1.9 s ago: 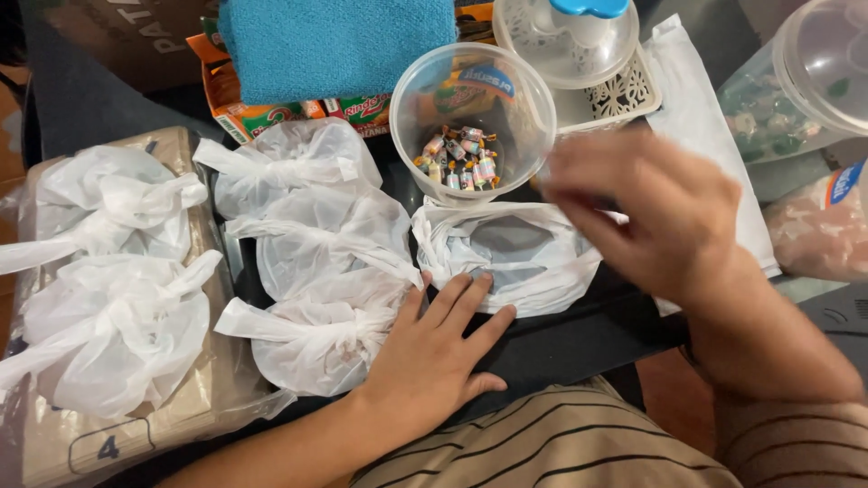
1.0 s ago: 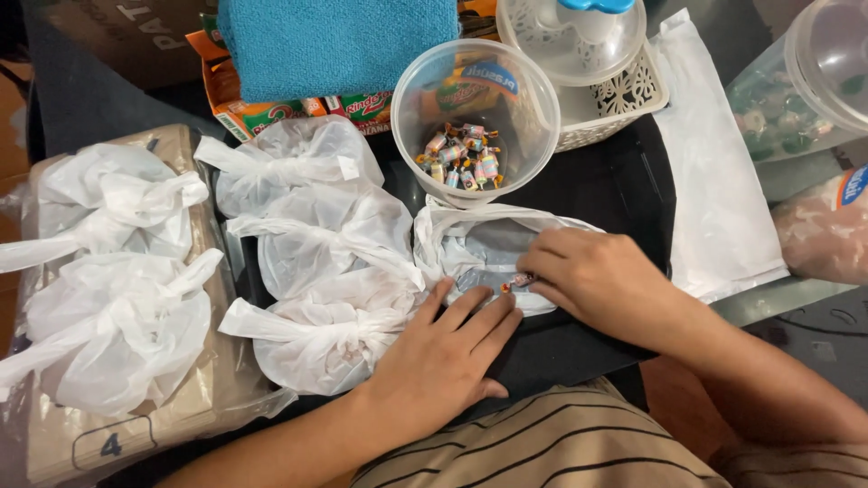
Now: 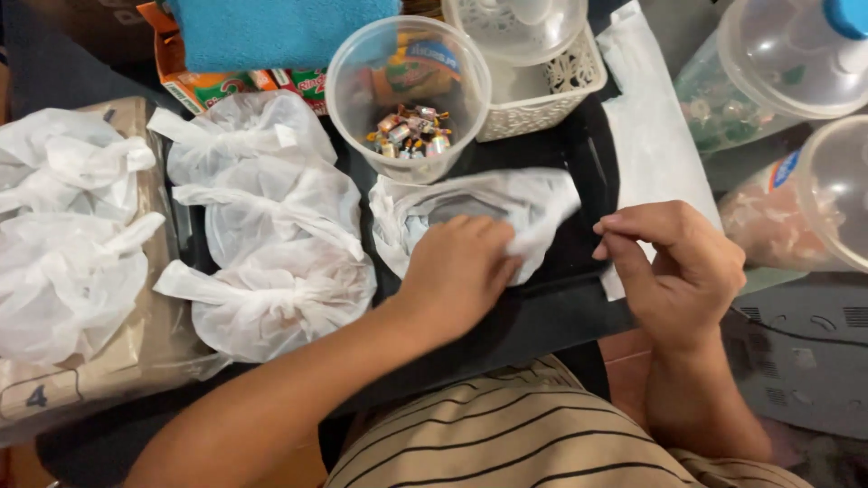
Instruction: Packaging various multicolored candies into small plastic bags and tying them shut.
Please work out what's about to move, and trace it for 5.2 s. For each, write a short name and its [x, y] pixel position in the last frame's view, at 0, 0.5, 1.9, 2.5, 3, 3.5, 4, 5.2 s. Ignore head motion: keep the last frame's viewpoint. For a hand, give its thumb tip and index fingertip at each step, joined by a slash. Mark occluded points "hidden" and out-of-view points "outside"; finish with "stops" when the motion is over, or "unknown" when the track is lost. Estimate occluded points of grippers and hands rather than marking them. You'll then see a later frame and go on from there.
white plastic bag: [481, 217] [535, 230] [566, 328] [621, 300] [593, 289] [625, 345] [592, 319] [520, 317]
left hand: [517, 265]/[501, 255] [499, 248]/[507, 242] [382, 219]/[368, 213] [420, 190]/[415, 152] [387, 138]/[407, 130] [403, 392]/[369, 373] [355, 290]/[376, 288] [316, 311]/[282, 308]
right hand: [611, 223]/[614, 228] [580, 260]/[580, 254] [733, 268]/[709, 275] outside/[793, 285] [814, 303]/[737, 288] [821, 212]/[737, 241] [813, 257]/[731, 238] [641, 250]/[636, 231]

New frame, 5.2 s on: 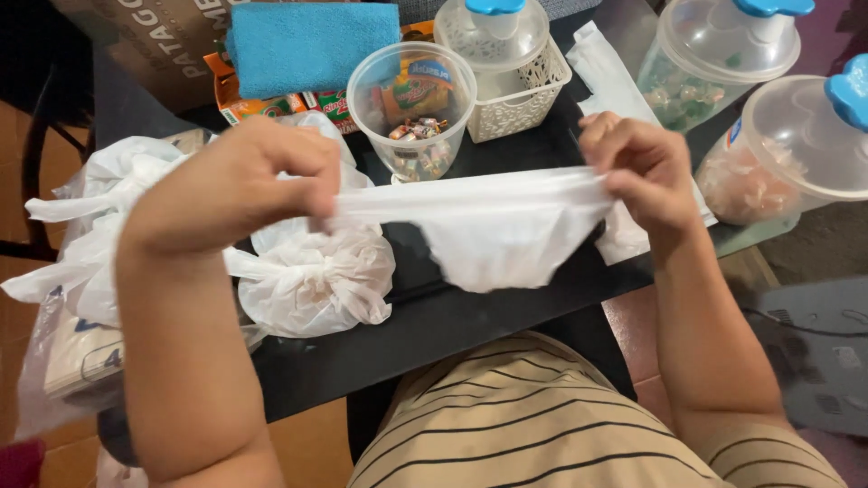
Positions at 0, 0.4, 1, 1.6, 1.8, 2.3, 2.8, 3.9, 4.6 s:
white plastic bag: [505, 228] [494, 259] [536, 111] [492, 161] [500, 174] [517, 189] [490, 191] [533, 169] [696, 159]
left hand: [345, 212]/[318, 231] [251, 158]/[228, 222] [514, 234]/[449, 83] [482, 187]/[473, 164] [432, 195]/[414, 119] [373, 122]/[369, 109] [351, 72]/[354, 76] [308, 121]/[326, 100] outside/[709, 1]
right hand: [604, 183]/[602, 175] [616, 191]/[619, 180] [609, 163]/[598, 149] [533, 191]/[543, 166] [617, 192]/[616, 157] [679, 120]/[644, 155] [629, 141]/[606, 177] [640, 155]/[696, 115] [690, 257]/[703, 221]

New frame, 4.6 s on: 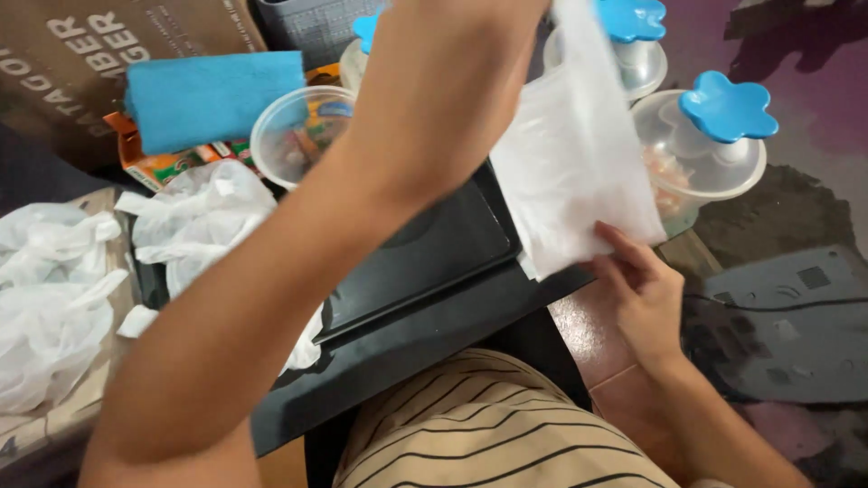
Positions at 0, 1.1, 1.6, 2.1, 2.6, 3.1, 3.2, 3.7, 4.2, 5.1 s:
white plastic bag: [572, 169] [553, 126] [560, 148] [549, 125] [553, 159] [542, 164] [509, 170] stops
white plastic bag of orange candies: [304, 339] [304, 339] [304, 339] [304, 339] [304, 339] [304, 339] [304, 339] [237, 334] [270, 306] [375, 256]
left hand: [479, 36]/[520, 37] [532, 218]/[525, 203] [481, 106]/[481, 131] [572, 203]/[569, 194] [514, 147]/[518, 108] [516, 138]/[509, 123] [513, 180]/[507, 149] [197, 324]/[222, 306] [326, 264]/[300, 270] [361, 252]/[345, 251]
right hand: [597, 257]/[603, 223] [531, 251]/[531, 205] [526, 255]/[521, 228] [540, 258]/[526, 227] [527, 261]/[525, 233] [526, 302]/[525, 258] [533, 293]/[534, 250] [437, 290]/[429, 272] [412, 260]/[415, 264] [468, 178]/[471, 180]

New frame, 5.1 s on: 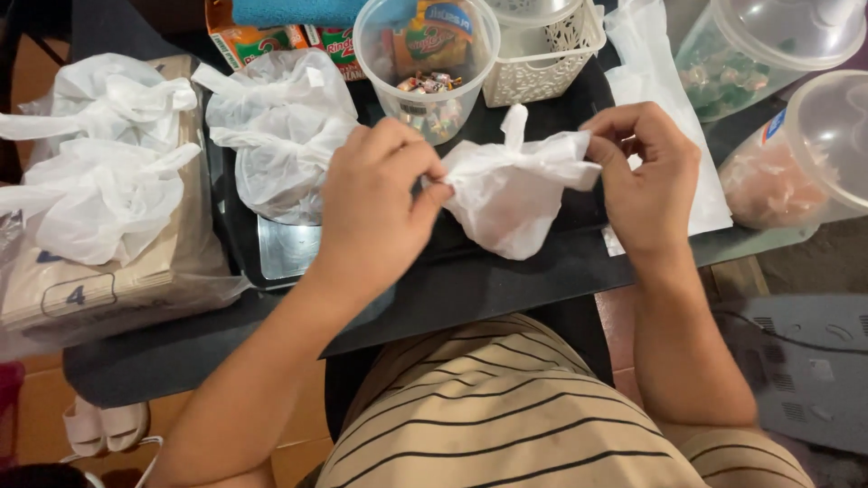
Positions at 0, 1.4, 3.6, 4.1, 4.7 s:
white plastic bag of orange candies: [509, 192] [509, 213] [493, 184] [488, 185] [483, 205]
clear jar of multicolored candies: [426, 65] [426, 65] [426, 65] [426, 65] [402, 94]
clear domed lid with blue flower knob: [532, 8] [532, 8] outside [401, 24] [404, 41]
left hand: [448, 188]/[435, 183] [503, 270]/[493, 255] [445, 232]/[445, 160] stops
right hand: [587, 131]/[592, 134] [527, 317]/[523, 230] outside [382, 80]/outside [397, 122]/[393, 21]

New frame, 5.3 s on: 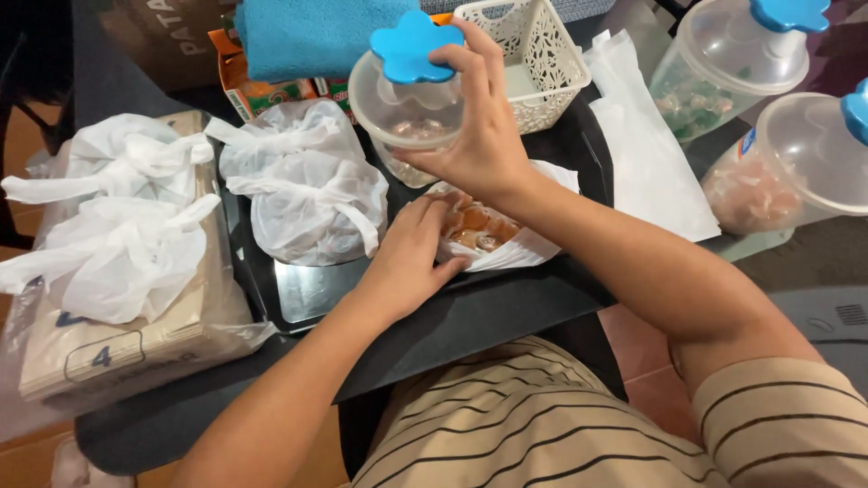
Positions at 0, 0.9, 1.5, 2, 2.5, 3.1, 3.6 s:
white plastic bag of orange candies: [499, 228] [498, 214] [501, 220] [503, 211] [505, 202] [512, 201] [516, 203]
clear jar of multicolored candies: [410, 133] outside outside [642, 17] stops
clear domed lid with blue flower knob: [411, 79] outside outside outside outside hidden hidden
clear domed lid with blue flower knob: [825, 146] [825, 146] [825, 146] [825, 146] [825, 146] [825, 146] [847, 132]
left hand: [468, 262]/[462, 197] [462, 260]/[459, 192] [465, 266]/[461, 198] [468, 262]/[464, 191] [470, 248]/[467, 182] [479, 250]/[494, 215] [499, 208]/[486, 137]
right hand: [392, 152]/[433, 63] outside outside outside unknown

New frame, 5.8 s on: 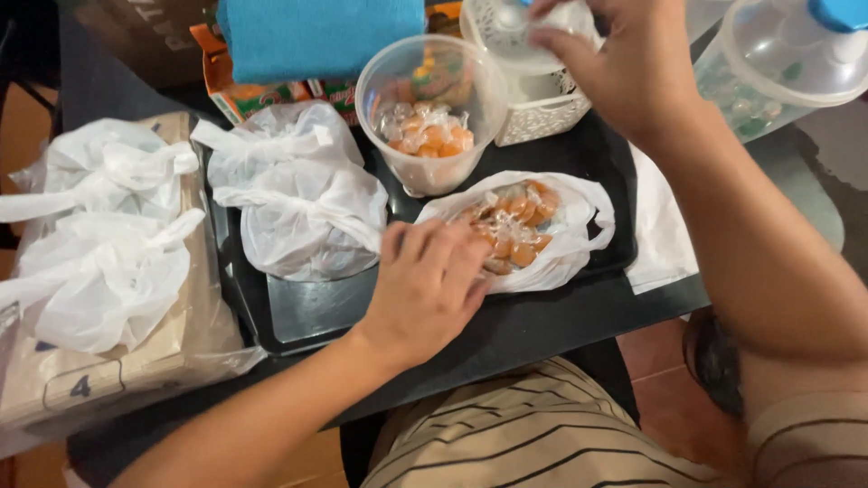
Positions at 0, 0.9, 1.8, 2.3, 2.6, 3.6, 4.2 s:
white plastic bag of orange candies: [518, 230] [464, 214] stops
left hand: [483, 276]/[481, 247] [537, 346]/[558, 281] [503, 343]/[511, 285] stops
right hand: [533, 31]/[543, 19] [476, 105]/[476, 99] [480, 235]/[476, 215] [534, 162]/[514, 169] [512, 217]/[486, 217] [474, 219]/[477, 228] [477, 179]/[495, 179]

